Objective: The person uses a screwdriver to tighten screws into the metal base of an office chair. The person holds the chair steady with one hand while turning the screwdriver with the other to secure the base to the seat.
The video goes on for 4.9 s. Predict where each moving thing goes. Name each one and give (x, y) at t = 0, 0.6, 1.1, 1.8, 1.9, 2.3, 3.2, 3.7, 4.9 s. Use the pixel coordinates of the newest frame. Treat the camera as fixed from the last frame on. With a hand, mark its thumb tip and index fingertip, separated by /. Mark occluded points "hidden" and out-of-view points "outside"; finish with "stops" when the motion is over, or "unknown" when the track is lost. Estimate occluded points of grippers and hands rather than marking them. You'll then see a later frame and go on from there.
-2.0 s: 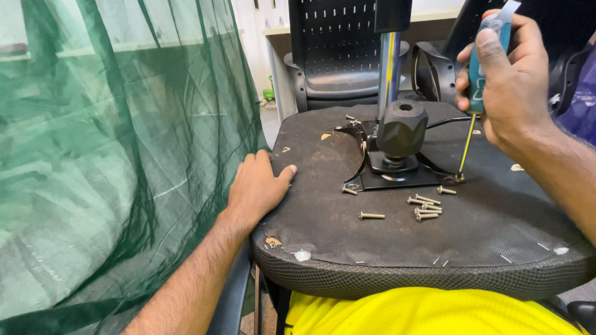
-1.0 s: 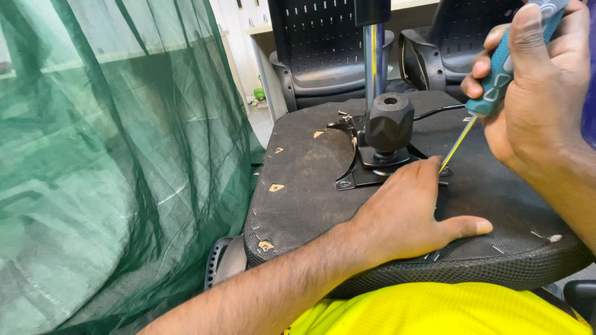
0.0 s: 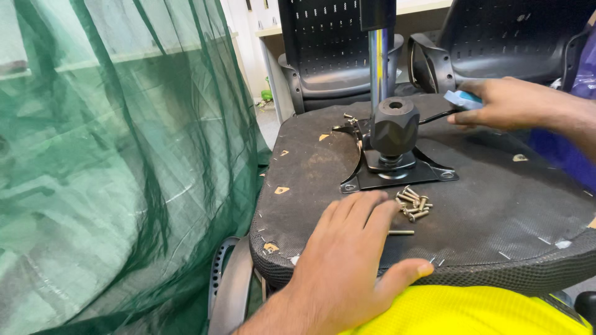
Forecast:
teal-handled screwdriver: (468, 100) (507, 130) (537, 139) (549, 169) (542, 175) (531, 195) (461, 100) (509, 103) outside
black office chair seat with metal base: (417, 177) (422, 173) (416, 170) (413, 172) (408, 174) (408, 176) (402, 173) (395, 167) (419, 185)
left hand: (425, 269)/(390, 207) (298, 198)/(297, 197) (312, 208)/(273, 214) (268, 164)/(278, 170) (266, 161)/(278, 171) (266, 160)/(274, 173) (300, 246)/(311, 262) (254, 180)/(270, 195) (284, 136)/(295, 146)
right hand: (449, 122)/(459, 90) (487, 149)/(505, 131) (506, 162)/(509, 141) (458, 157)/(467, 166) (450, 161)/(460, 174) (438, 170)/(436, 189) (447, 116)/(455, 111) (482, 125)/(492, 122) outside

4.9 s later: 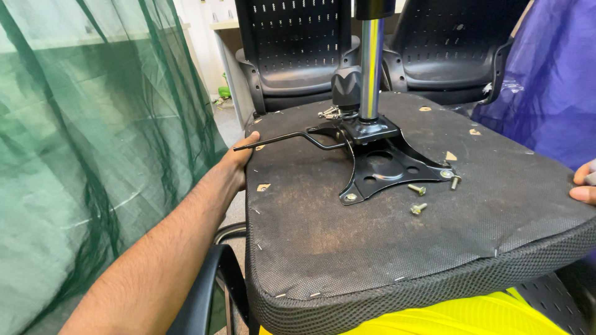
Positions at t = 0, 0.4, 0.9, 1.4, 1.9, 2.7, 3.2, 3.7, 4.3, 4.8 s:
teal-handled screwdriver: (591, 177) (554, 151) (441, 72) (387, 97) (391, 98) (378, 109) (380, 106) (377, 99) (373, 110) (372, 106)
brass-colored screw: (350, 197) (350, 197) (350, 197) (350, 197) (350, 197) (350, 197) (350, 197) (365, 197) (361, 200) (360, 196)
left hand: (255, 134)/(267, 144) (253, 136)/(259, 153) (240, 145)/(221, 132) (351, 181)/(337, 165) (352, 204)/(344, 190) (353, 205)/(346, 192) (353, 202)/(346, 190) (360, 169)/(351, 151) (371, 97)/(377, 77) (371, 95)/(370, 74)
right hand: (563, 187)/(564, 183) (536, 59)/(538, 61) outside/(450, 9) (378, 32)/(374, 21) (390, 29)/(382, 16) (377, 39)/(367, 29) (384, 37)/(374, 25) (373, 39)/(378, 10) (351, 62)/(360, 34) (350, 61)/(358, 19)

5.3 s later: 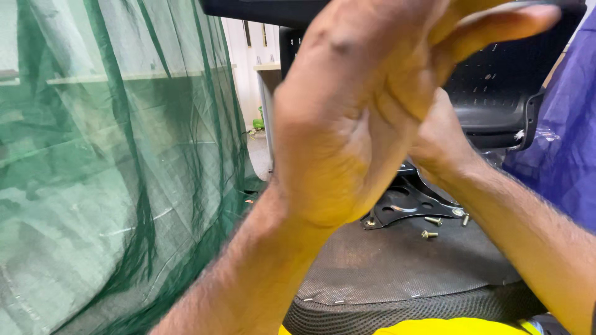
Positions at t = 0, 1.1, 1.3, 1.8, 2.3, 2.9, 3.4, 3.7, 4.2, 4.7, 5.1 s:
teal-handled screwdriver: hidden hidden (386, 99) (379, 149) (385, 151) (381, 146) (378, 145) (378, 144) (378, 146) (373, 139) (378, 144)
left hand: (398, 88)/(386, 58) (505, 172)/(505, 71) (502, 176)/(499, 75) (507, 186)/(512, 77) (512, 193)/(515, 77) (372, 139)/(347, 98) (390, 145)/(374, 131) (396, 148)/(377, 129) (391, 159)/(374, 142) (384, 145)/(380, 127) (397, 149)/(379, 131)
right hand: (375, 102)/(381, 80) (364, 108)/(372, 80) (366, 115)/(372, 82) (376, 118)/(379, 87) (385, 115)/(386, 87) (400, 110)/(385, 84) (390, 110)/(380, 81) (377, 108)/(380, 81) (375, 110)/(383, 84) (396, 96)/(385, 80) (368, 109)/(385, 79)

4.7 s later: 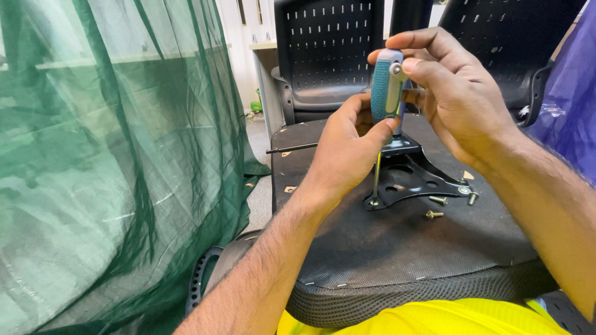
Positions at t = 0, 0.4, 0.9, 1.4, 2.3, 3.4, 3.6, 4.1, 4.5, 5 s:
teal-handled screwdriver: (385, 114) (389, 119) (386, 117) (385, 124) (391, 120) (388, 127) stops
left hand: (396, 120)/(390, 101) (411, 124)/(390, 105) (402, 120)/(382, 103) (393, 108)/(392, 93) (396, 106)/(394, 90) (415, 114)/(387, 100) (396, 101)/(402, 90) (407, 117)/(384, 97) (394, 103)/(394, 90) (404, 115)/(371, 96)
right hand: (412, 64)/(399, 47) (380, 81)/(398, 46) (386, 72)/(388, 48) (420, 65)/(402, 49) (422, 44)/(400, 42) (385, 82)/(398, 56) (401, 62)/(394, 49) (376, 85)/(397, 48) (403, 58)/(393, 43) (374, 87)/(395, 48)

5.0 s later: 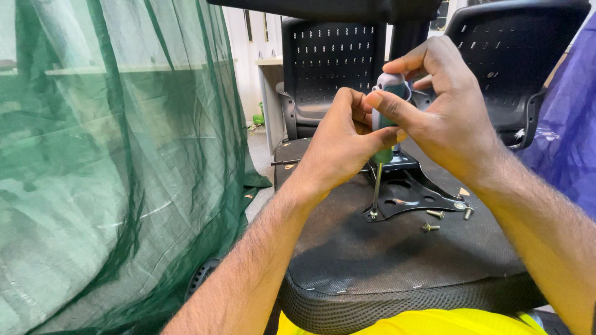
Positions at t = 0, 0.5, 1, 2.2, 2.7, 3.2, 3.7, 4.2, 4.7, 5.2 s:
left hand: (400, 132)/(370, 113) (385, 118)/(381, 101) (383, 123)/(379, 102) (381, 126)/(385, 109) (392, 122)/(385, 103) (392, 128)/(379, 114) (381, 126)/(385, 105) (402, 134)/(379, 114) (393, 129)/(384, 114) (392, 123)/(382, 102)
right hand: (373, 105)/(393, 71) (403, 73)/(383, 67) (390, 86)/(376, 73) (405, 77)/(381, 69) (390, 77)/(384, 65) (388, 85)/(392, 70) (400, 78)/(387, 66) (379, 91)/(387, 73) (388, 85)/(390, 67) (402, 83)/(399, 64)

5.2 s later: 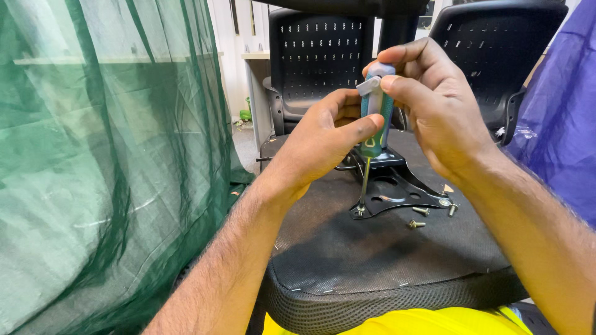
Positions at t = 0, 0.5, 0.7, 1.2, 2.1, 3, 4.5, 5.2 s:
left hand: (379, 120)/(369, 99) (388, 127)/(367, 109) (391, 127)/(367, 107) (387, 123)/(377, 109) (386, 125)/(369, 105) (392, 119)/(364, 100) (381, 118)/(365, 99) (378, 116)/(379, 97)
right hand: (389, 80)/(385, 61) (363, 98)/(380, 62) (368, 87)/(379, 64) (380, 73)/(383, 57) (366, 90)/(375, 66) (368, 85)/(374, 63) (386, 71)/(371, 58) (395, 70)/(376, 58)

